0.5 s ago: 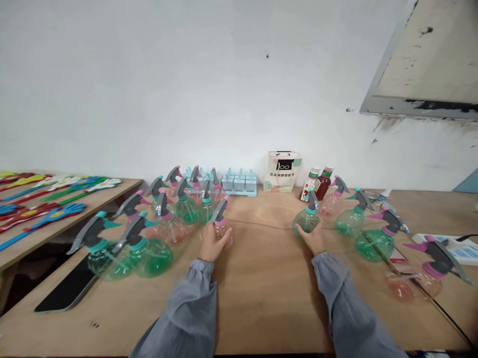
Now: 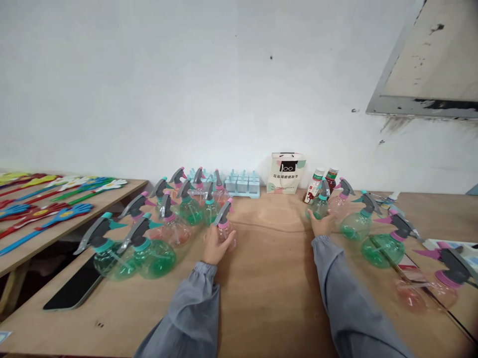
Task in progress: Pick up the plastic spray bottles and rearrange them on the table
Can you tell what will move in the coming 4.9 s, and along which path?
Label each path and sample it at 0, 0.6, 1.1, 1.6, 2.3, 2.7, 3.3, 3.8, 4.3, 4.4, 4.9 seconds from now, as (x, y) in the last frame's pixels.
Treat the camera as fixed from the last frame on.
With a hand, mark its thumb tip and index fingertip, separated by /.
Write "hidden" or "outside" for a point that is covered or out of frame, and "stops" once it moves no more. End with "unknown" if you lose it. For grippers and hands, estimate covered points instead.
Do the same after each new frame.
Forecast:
pink spray bottle: (226, 230) (235, 230) (265, 242) (275, 243) (282, 251) (281, 251) (278, 252) (278, 253) (278, 242) (283, 236) (329, 231)
green spray bottle: (210, 208) (210, 208) (210, 208) (211, 206) (222, 222) (224, 224) stops
left hand: (232, 231)/(225, 222) (240, 238)/(233, 223) (261, 259)/(253, 233) (220, 207)/(199, 198) (229, 225)/(215, 217) stops
right hand: (308, 208)/(325, 212) (308, 213)/(320, 214) (253, 232)/(260, 209) (266, 224)/(261, 219) (270, 230)/(265, 226) (274, 228)/(269, 225) (273, 228)/(269, 225) (272, 227)/(269, 226) (275, 217)/(274, 215) (277, 212)/(276, 210) (326, 210)/(329, 208)

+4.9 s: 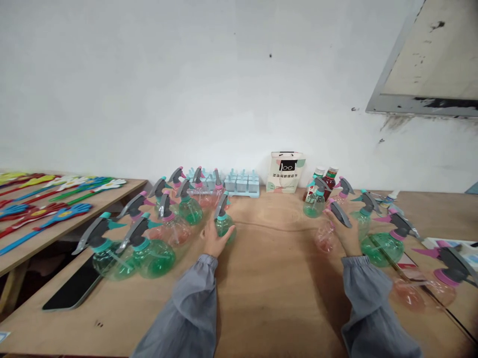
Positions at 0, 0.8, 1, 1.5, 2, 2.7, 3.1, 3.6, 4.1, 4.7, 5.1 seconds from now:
pink spray bottle: (329, 231) (333, 220) (334, 218) stops
green spray bottle: (224, 224) (224, 224) (224, 224) (229, 226) (263, 244) (265, 246) (274, 246) stops
pink spray bottle: (220, 187) (220, 187) (220, 187) (220, 187) (220, 187) (219, 193) (224, 216) (227, 225) stops
left hand: (231, 226)/(217, 214) (232, 226)/(218, 213) (231, 226)/(217, 214) (237, 229)/(226, 216) (270, 258)/(260, 236) (232, 197)/(218, 184) (233, 223)/(220, 212) (234, 235)/(222, 220) stops
right hand: (326, 210)/(329, 207) (320, 227)/(343, 223) (321, 225)/(341, 222) (323, 224)/(347, 224) (259, 235)/(270, 214) (256, 232)/(255, 226) (270, 225)/(261, 216) (269, 219)/(266, 222) (269, 223)/(264, 224) (271, 222)/(264, 222) (273, 220)/(268, 220)

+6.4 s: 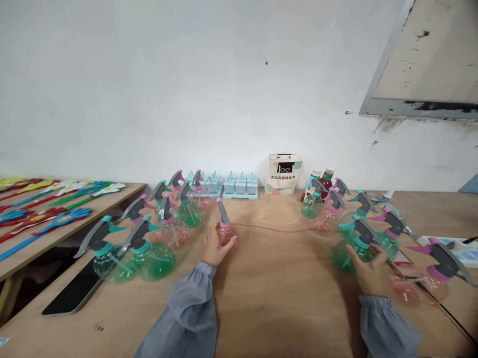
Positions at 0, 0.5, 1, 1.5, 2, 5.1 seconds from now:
green spray bottle: (351, 251) (351, 240) stops
pink spray bottle: (226, 230) (225, 230) (228, 231) (261, 249) (268, 254) (293, 269)
green spray bottle: (153, 257) (153, 257) (153, 257) (153, 257) (148, 255) (224, 232)
left hand: (233, 236)/(221, 221) (234, 236)/(221, 222) (236, 237)/(223, 222) (262, 262)/(258, 236) (174, 243)/(139, 246) (231, 230)/(218, 213)
right hand: (347, 244)/(364, 243) (346, 240)/(364, 234) (343, 241)/(371, 237) (262, 248)/(274, 220) (260, 237)/(258, 216) (288, 234)/(286, 231)

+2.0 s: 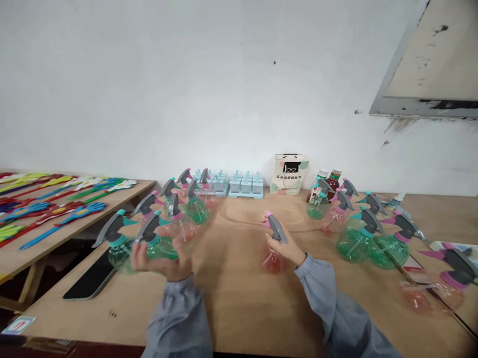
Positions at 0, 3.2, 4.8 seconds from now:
pink spray bottle: (274, 253) (298, 269) (383, 279)
green spray bottle: (159, 249) (230, 229) (252, 240)
left hand: (184, 237)/(152, 239) (237, 228)/(225, 211) (259, 256)/(244, 228)
right hand: (265, 236)/(264, 214) (295, 234)/(292, 231) (285, 251)/(292, 235)

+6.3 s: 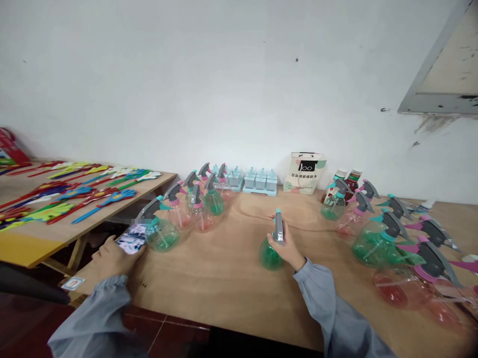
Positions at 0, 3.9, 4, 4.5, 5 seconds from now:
green spray bottle: (273, 249) (313, 200) stops
pink spray bottle: (202, 215) (217, 224) (223, 229) (275, 245) (292, 258)
right hand: (268, 234)/(270, 216) (303, 202)/(325, 198) (301, 207)/(322, 203) (267, 239)/(279, 212) (294, 229)/(286, 216)

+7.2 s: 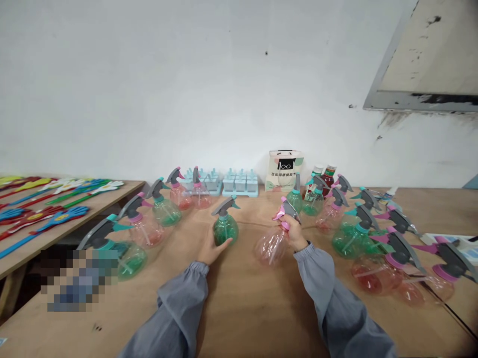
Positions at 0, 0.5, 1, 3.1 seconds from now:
pink spray bottle: hidden (311, 220) (300, 216) (301, 213)
green spray bottle: (225, 226) (225, 226) (228, 228) (278, 239)
left hand: (230, 237)/(219, 220) (231, 237)/(220, 220) (232, 240)/(222, 221) (207, 183)/(197, 178)

